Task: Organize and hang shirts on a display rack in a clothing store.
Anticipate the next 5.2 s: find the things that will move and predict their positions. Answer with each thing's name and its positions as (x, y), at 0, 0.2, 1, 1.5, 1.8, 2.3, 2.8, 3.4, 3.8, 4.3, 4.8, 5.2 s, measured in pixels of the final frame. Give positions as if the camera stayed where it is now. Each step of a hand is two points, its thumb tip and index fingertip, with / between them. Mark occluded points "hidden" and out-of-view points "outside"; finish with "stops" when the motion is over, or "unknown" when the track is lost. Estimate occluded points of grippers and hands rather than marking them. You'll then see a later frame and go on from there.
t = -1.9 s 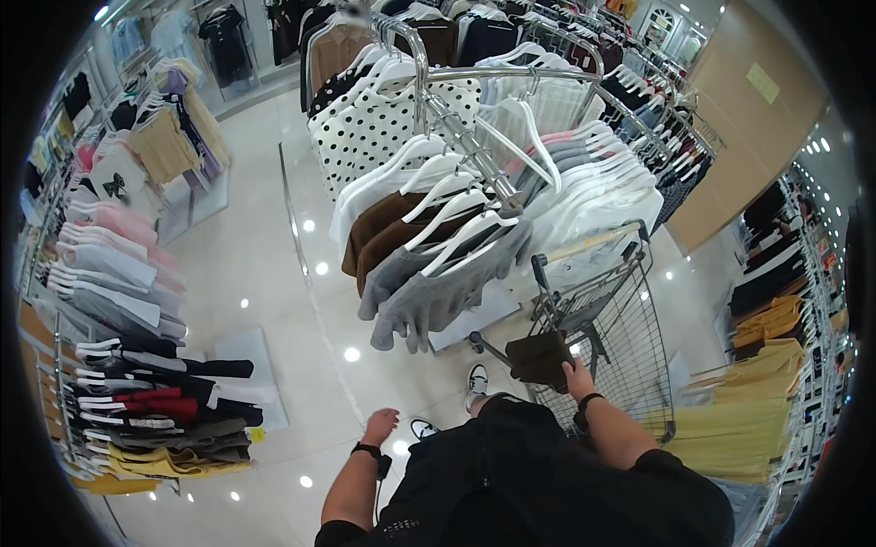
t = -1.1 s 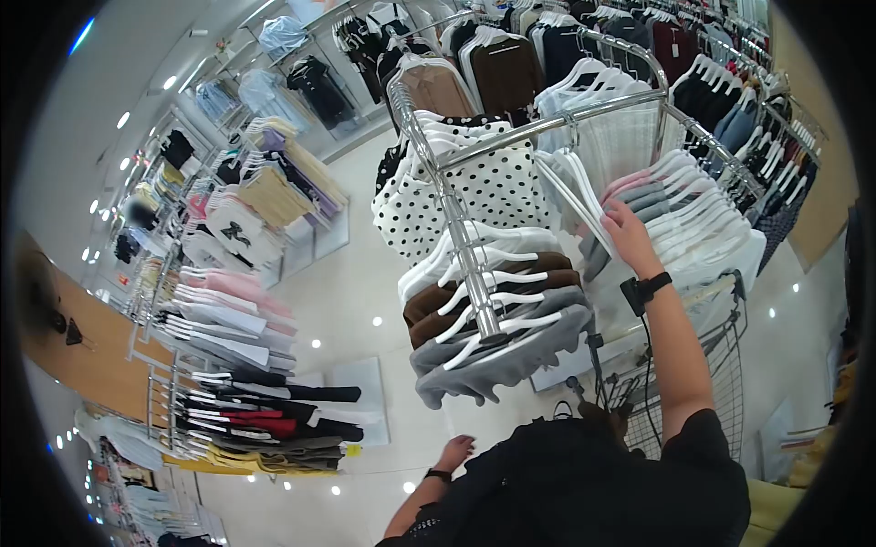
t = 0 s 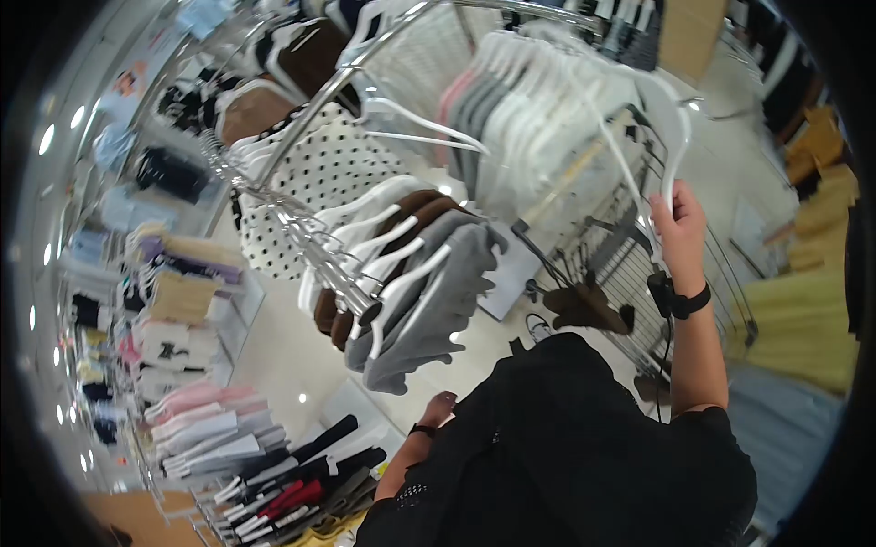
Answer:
brown T-shirt with logo: (584, 306) (584, 306) (584, 306) (591, 300) (596, 303) (622, 355) (584, 394) (541, 443) (583, 433) (615, 403) (631, 412) (606, 446)
white hanger: (650, 144) (734, 220) (703, 360) (682, 356) (683, 349) (670, 297) (631, 321) (710, 327) (608, 401) (692, 330) (723, 299) (695, 322)
left hand: (454, 398)/(456, 394) (459, 394)/(463, 393) (507, 402)/(509, 407) (636, 321)/(629, 313) (621, 301)/(614, 302) (692, 357)/(692, 351) (579, 450)/(582, 438) (434, 508)/(441, 501) (567, 503)/(560, 490) (607, 466)/(600, 461) (582, 482)/(591, 469) (575, 506)/(587, 498)
right hand: (646, 194)/(652, 202) (717, 256)/(711, 260) (688, 373)/(687, 369) (678, 373)/(674, 368) (679, 369)/(674, 366) (693, 338)/(677, 316) (664, 373)/(661, 374) (665, 422)/(664, 423) (597, 482)/(599, 477) (683, 411)/(689, 412) (724, 366)/(731, 366) (699, 396)/(697, 363)

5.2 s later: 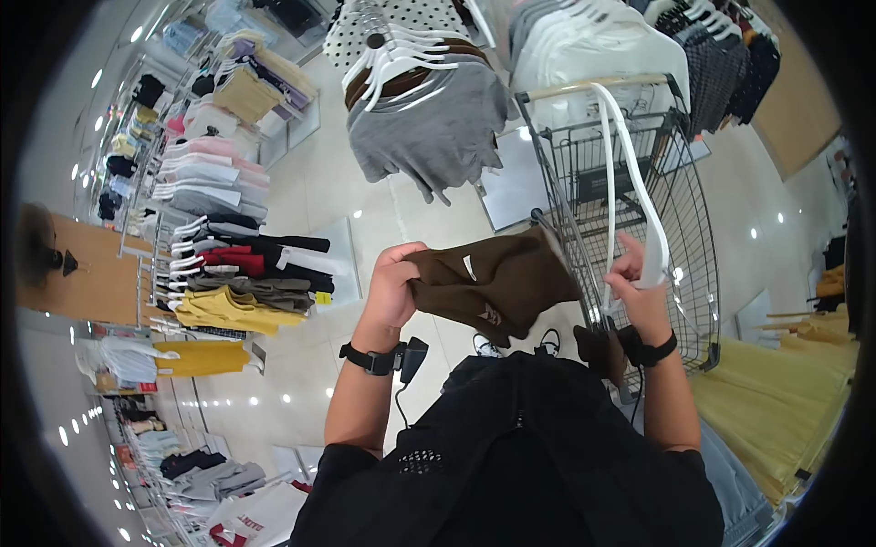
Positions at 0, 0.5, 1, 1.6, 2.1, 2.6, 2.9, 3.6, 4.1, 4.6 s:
brown T-shirt with logo: (493, 282) (407, 281) (365, 321) (361, 337) (389, 324) (411, 289) (415, 211) (421, 123) (432, 126) (429, 141)
white hanger: (635, 219) (499, 208) (362, 256) (382, 309) (376, 319) (390, 260) (398, 157) (404, 88) stops
left hand: (419, 270)/(432, 262) (373, 274)/(391, 258) (304, 309)/(319, 306) (307, 334)/(314, 337) (348, 315)/(349, 315) (382, 269)/(381, 256) (378, 168)/(377, 162) (392, 103)/(384, 102) (396, 98)/(392, 98) (386, 144)/(387, 130)
right hand: (607, 274)/(615, 233) (590, 176)/(535, 214) (372, 206)/(359, 251) (409, 263)/(415, 285) (375, 317)/(394, 319) (395, 253)/(403, 241) (417, 148)/(435, 156) (415, 77)/(431, 74) (419, 75)/(435, 71) (452, 100)/(448, 81)

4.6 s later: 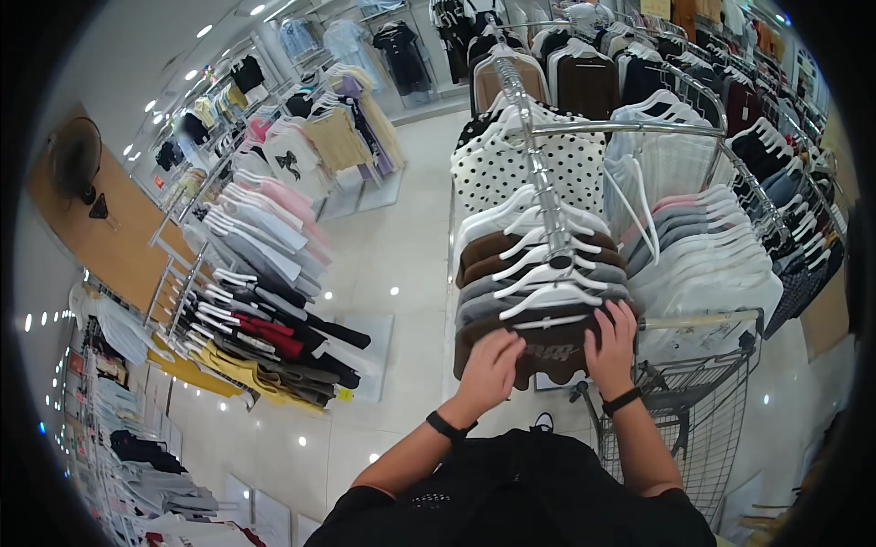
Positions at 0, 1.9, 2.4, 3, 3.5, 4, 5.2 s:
brown T-shirt: hidden outside outside (506, 508) (466, 483) (448, 509) (426, 513)
left hand: (516, 365)/(524, 352) (524, 532)/(521, 534) outside/(598, 535) (538, 509)/(539, 496) (489, 477)/(491, 461) (427, 494)/(429, 472) (433, 494)/(439, 498)
right hand: (596, 336)/(603, 317) (661, 541)/(644, 542) outside outside/(532, 512) (481, 512)/(490, 499) (480, 494)/(480, 488) (440, 509)/(444, 496)

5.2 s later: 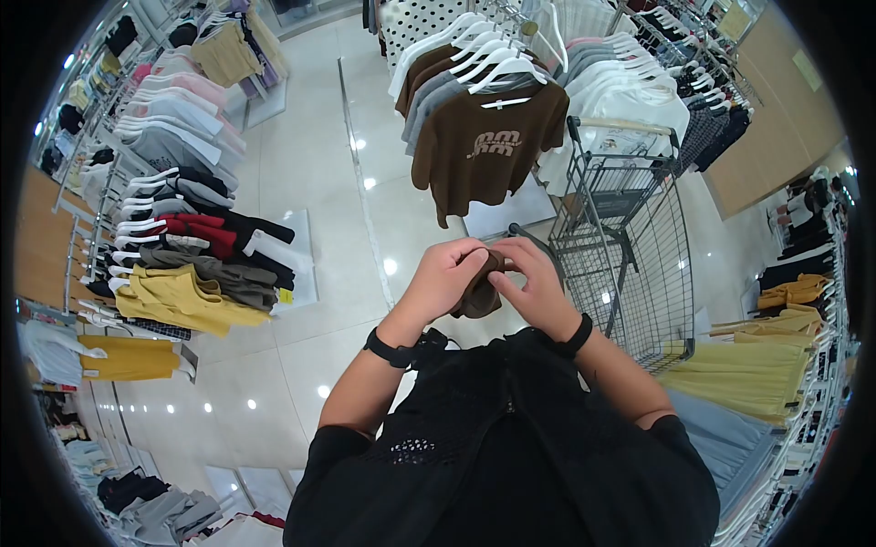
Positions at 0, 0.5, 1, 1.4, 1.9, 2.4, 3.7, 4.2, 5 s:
brown T-shirt: (480, 287) (476, 309) (494, 303) (481, 296) (481, 288) (512, 213) (517, 176) (506, 192) (471, 304)
white hanger: (553, 38) (553, 38) (553, 38) (553, 38) (553, 38) (553, 38) (591, 28) (619, 109) (534, 280)
left hand: (483, 250)/(488, 260) (485, 274)/(483, 273) (484, 274)/(481, 272) (428, 282)/(429, 287) (419, 283)/(421, 274) (449, 220)/(456, 218) (488, 161)/(492, 167) (488, 168)/(494, 178) (423, 262)/(430, 274)
right hand: (496, 269)/(494, 252) (490, 285)/(489, 277) (523, 290)/(517, 285) (542, 278)/(530, 272) (550, 257)/(546, 246) (574, 192)/(566, 181) (606, 69)/(608, 70) (646, 131)/(630, 128) (541, 263)/(541, 273)

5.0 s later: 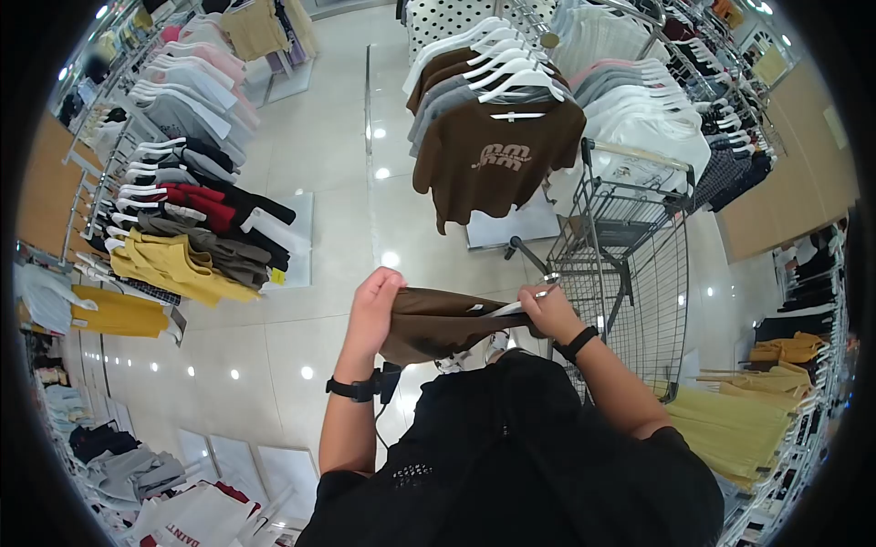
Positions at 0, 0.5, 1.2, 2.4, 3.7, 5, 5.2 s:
brown T-shirt: (445, 321) (555, 324) (567, 330) (515, 140) (544, 130) (528, 97) (525, 100)
white hanger: (515, 306) (617, 333) (618, 298) (537, 54) (554, 66) (546, 50) (545, 55)
left hand: (400, 273)/(405, 286) (543, 334)/(542, 322) (518, 311)/(517, 296) (493, 121)/(494, 111) (503, 137)/(509, 127) (501, 96)/(494, 92) (501, 98)/(493, 96)
right hand: (525, 289)/(524, 299) (583, 315)/(581, 318) (611, 291)/(608, 296) (554, 123)/(559, 119) (548, 118)/(548, 106) (540, 91)/(545, 85) (541, 92)/(547, 86)

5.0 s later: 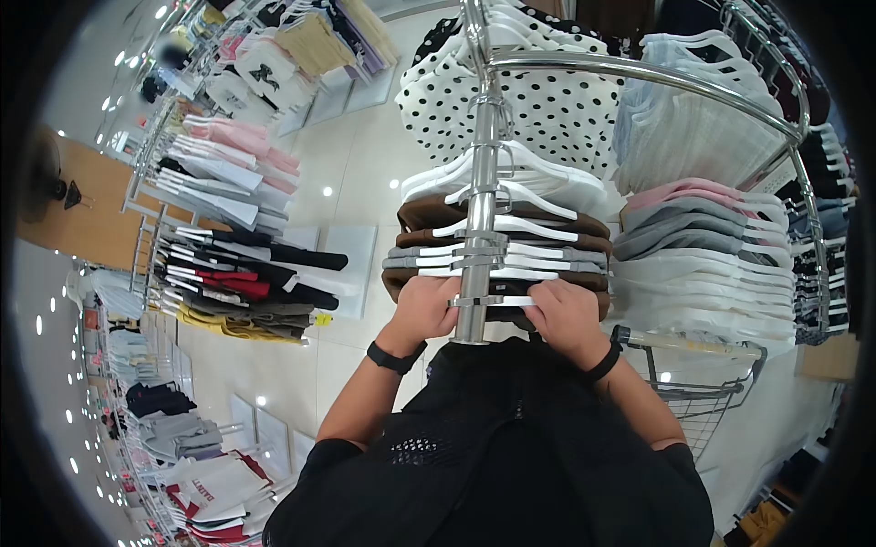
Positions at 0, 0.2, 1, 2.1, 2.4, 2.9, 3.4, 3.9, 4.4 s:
brown T-shirt: (504, 313) (501, 313) (467, 343) (465, 373) (469, 393) (480, 446) (513, 491) (523, 495) (556, 465)
white hanger: (502, 301) (504, 301) (466, 322) (486, 336) (524, 324) stops
left hand: (467, 303)/(461, 293) (471, 300)/(467, 288) (400, 320)/(393, 312) (383, 307)/(403, 312) (414, 343)/(426, 348) (456, 411)/(453, 410) (516, 488)/(519, 484) (459, 440)/(458, 436) (398, 427)/(399, 428)
right hand: (527, 304)/(537, 297) (529, 305)/(540, 298) (571, 324)/(567, 320) (586, 397)/(576, 388) (543, 408)/(541, 410) (512, 461)/(515, 460) (512, 496)/(517, 483) (549, 501)/(551, 489) (586, 466)/(608, 454)

